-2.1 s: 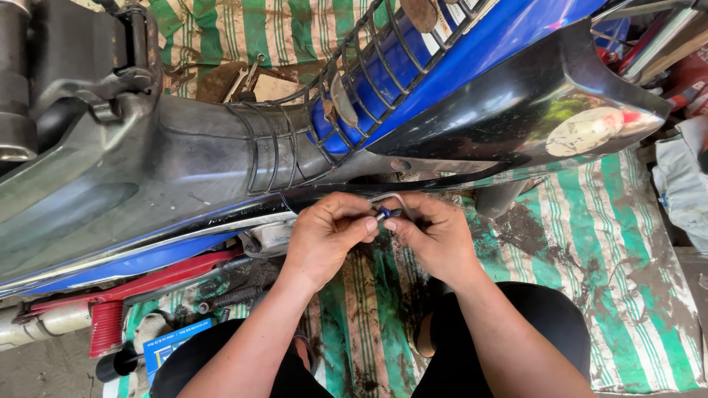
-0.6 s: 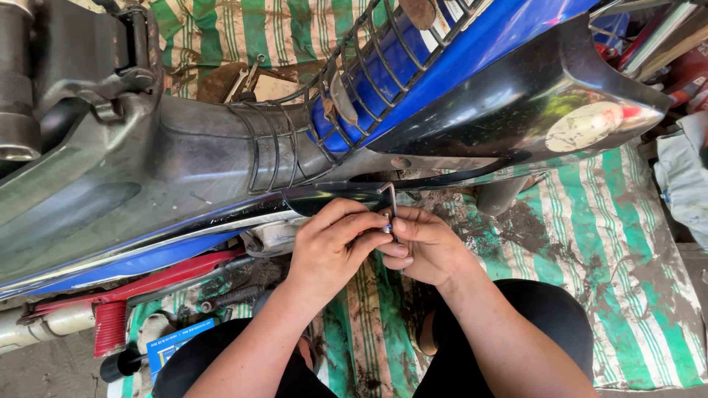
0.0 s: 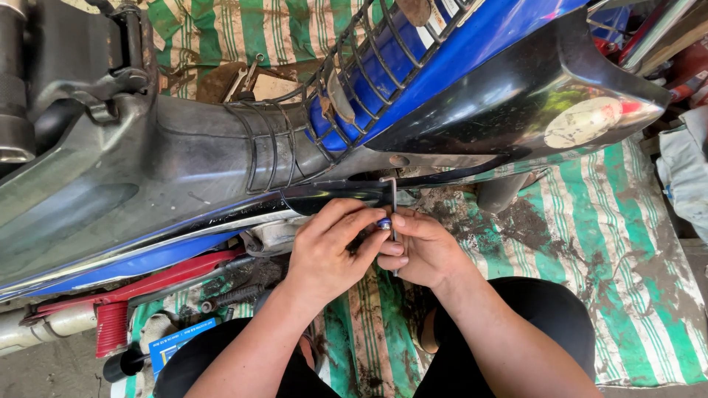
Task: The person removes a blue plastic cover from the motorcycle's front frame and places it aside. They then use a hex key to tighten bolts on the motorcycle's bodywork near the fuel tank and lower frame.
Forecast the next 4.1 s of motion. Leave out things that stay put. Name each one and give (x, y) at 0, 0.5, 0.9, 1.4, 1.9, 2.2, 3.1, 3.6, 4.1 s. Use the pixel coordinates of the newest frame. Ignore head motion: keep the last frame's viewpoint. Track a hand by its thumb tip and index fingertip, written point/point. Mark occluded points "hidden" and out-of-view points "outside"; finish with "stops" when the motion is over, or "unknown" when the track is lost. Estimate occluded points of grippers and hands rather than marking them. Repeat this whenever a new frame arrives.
L-shaped metal hex key: (394, 209) (408, 198) (401, 200) (385, 208) (375, 212) (381, 212) (465, 257) (416, 248) (414, 217)
silver bolt with blue washer: (384, 223) (380, 214) (378, 210) (378, 216) (375, 217) (377, 219) (384, 185) (369, 179) (382, 181)
left hand: (385, 222)/(382, 211) (377, 219)/(377, 218) (360, 211)/(361, 209) (363, 213)/(369, 211) (363, 217)/(364, 207) (370, 220)/(373, 212) (381, 187)/(383, 175) (365, 180)/(365, 170) (378, 182)/(378, 172)
right hand: (392, 220)/(378, 213) (384, 220)/(377, 202) (383, 218)/(382, 202) (371, 223)/(371, 205) (372, 221)/(375, 205) (370, 225)/(380, 211) (467, 273)/(431, 246) (451, 260)/(403, 236) (433, 247)/(421, 223)

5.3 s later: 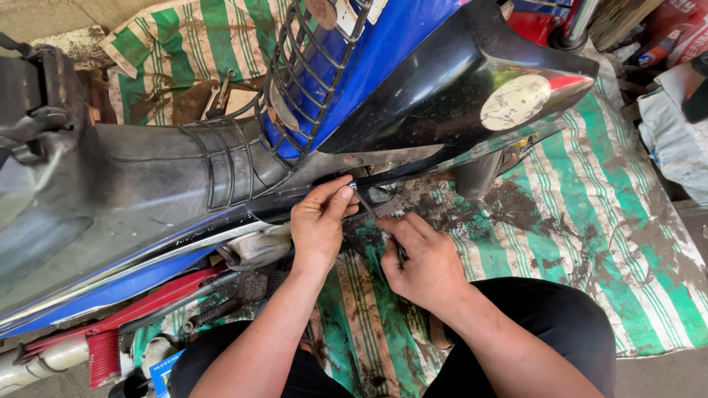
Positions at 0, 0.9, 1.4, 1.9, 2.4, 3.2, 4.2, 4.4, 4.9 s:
silver bolt with blue washer: (352, 185) (354, 182) (356, 165) stops
left hand: (348, 189)/(348, 177) (348, 186)/(352, 172) (350, 179)/(351, 165) (350, 183)/(351, 166) (351, 183)/(351, 166) (369, 188)/(374, 189) (372, 184)/(372, 193) (370, 182)/(381, 191) (371, 181)/(375, 190)
right hand: (391, 242)/(375, 225) (394, 229)/(386, 215) (382, 221)/(377, 209) (380, 222)/(375, 211) (382, 219)/(376, 208) (382, 218)/(375, 211) (372, 230)/(368, 217) (377, 224)/(368, 215) (374, 224)/(373, 212)

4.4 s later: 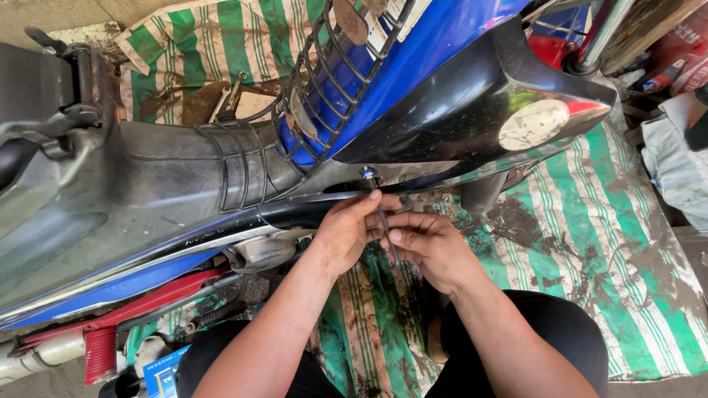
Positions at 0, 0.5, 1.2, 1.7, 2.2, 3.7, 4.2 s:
left hand: (384, 192)/(393, 201) (384, 191)/(386, 199) (380, 191)/(388, 200) (388, 191)/(381, 203) (385, 194)/(387, 197) (385, 191)/(381, 196) (360, 179)/(375, 177)

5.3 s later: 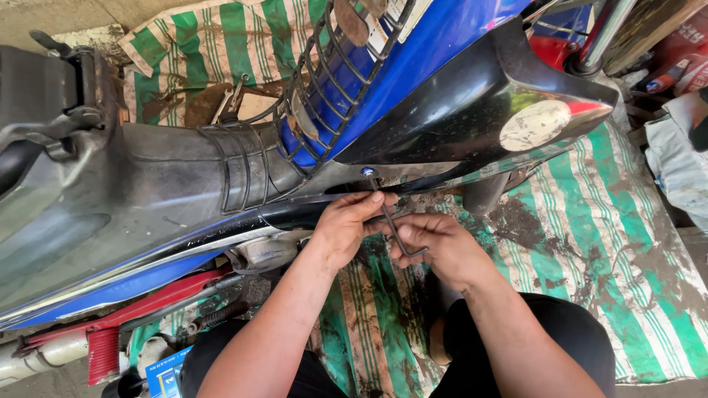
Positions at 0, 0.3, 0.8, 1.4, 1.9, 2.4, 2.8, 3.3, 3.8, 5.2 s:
left hand: (384, 192)/(393, 197) (388, 192)/(385, 201) (388, 191)/(389, 200) (386, 192)/(389, 202) (384, 196)/(385, 199) (386, 201)/(392, 200) (386, 196)/(393, 200) (367, 178)/(385, 181) (372, 183)/(383, 180) (371, 186)/(372, 175)
right hand: (402, 228)/(386, 228) (387, 254)/(389, 225) (389, 242)/(387, 220) (391, 254)/(391, 228) (380, 277)/(391, 234) (402, 251)/(390, 222) (400, 257)/(406, 240) (395, 256)/(395, 236) (394, 247)/(376, 234) (402, 244)/(390, 229)

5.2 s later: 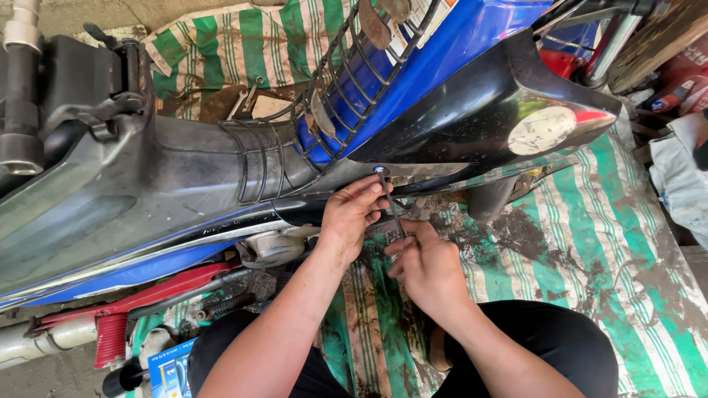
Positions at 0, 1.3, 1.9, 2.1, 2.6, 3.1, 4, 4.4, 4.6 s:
L-shaped metal hex key: (396, 218) (394, 216) (392, 209) (392, 210) (393, 206) (388, 210) (358, 214) (355, 208) (354, 208)
left hand: (380, 188)/(381, 178) (387, 186)/(386, 179) (380, 189)/(377, 176) (379, 189)/(377, 178) (392, 191)/(394, 188) (393, 201)/(393, 197) (327, 227)/(334, 217) (326, 217)/(332, 209) (325, 216)/(329, 207)
right hand: (408, 246)/(397, 231) (399, 230)/(382, 206) (397, 219)/(382, 197) (397, 221)/(379, 198) (396, 213)/(381, 197) (394, 221)/(381, 221) (392, 200)/(390, 188) (388, 195)/(388, 187) (384, 196)/(385, 188)

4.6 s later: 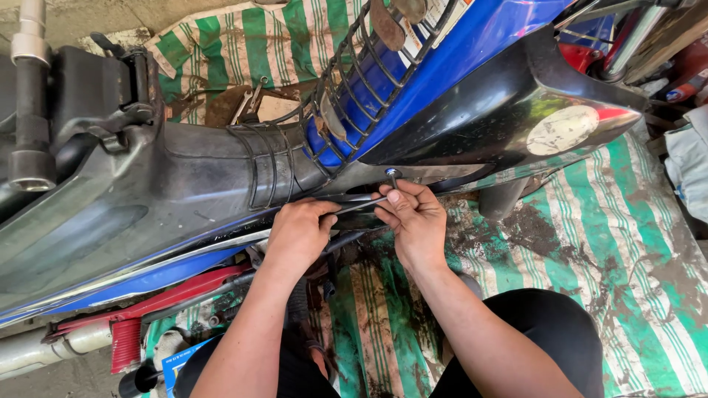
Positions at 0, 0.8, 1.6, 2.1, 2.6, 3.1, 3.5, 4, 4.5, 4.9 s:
L-shaped metal hex key: (363, 206) (365, 203) (352, 207) (355, 200) (361, 194) (386, 184) (394, 186) (375, 218) (269, 234) (45, 67)
left hand: (334, 214)/(338, 205) (346, 212)/(345, 208) (333, 216)/(328, 216) (334, 200)/(331, 207) (344, 187)/(340, 194) (382, 172)/(369, 178) (385, 174)/(376, 176) (314, 252)/(314, 241) (307, 263)/(302, 250) (309, 261)/(307, 246)
right hand: (394, 193)/(394, 185) (394, 188)/(396, 181) (397, 191)/(386, 191) (395, 191)/(382, 192) (398, 191)/(383, 191) (406, 192)/(386, 194) (411, 189)/(401, 196) (385, 184)/(382, 195) (287, 248)/(282, 242) (52, 89)/(63, 69)

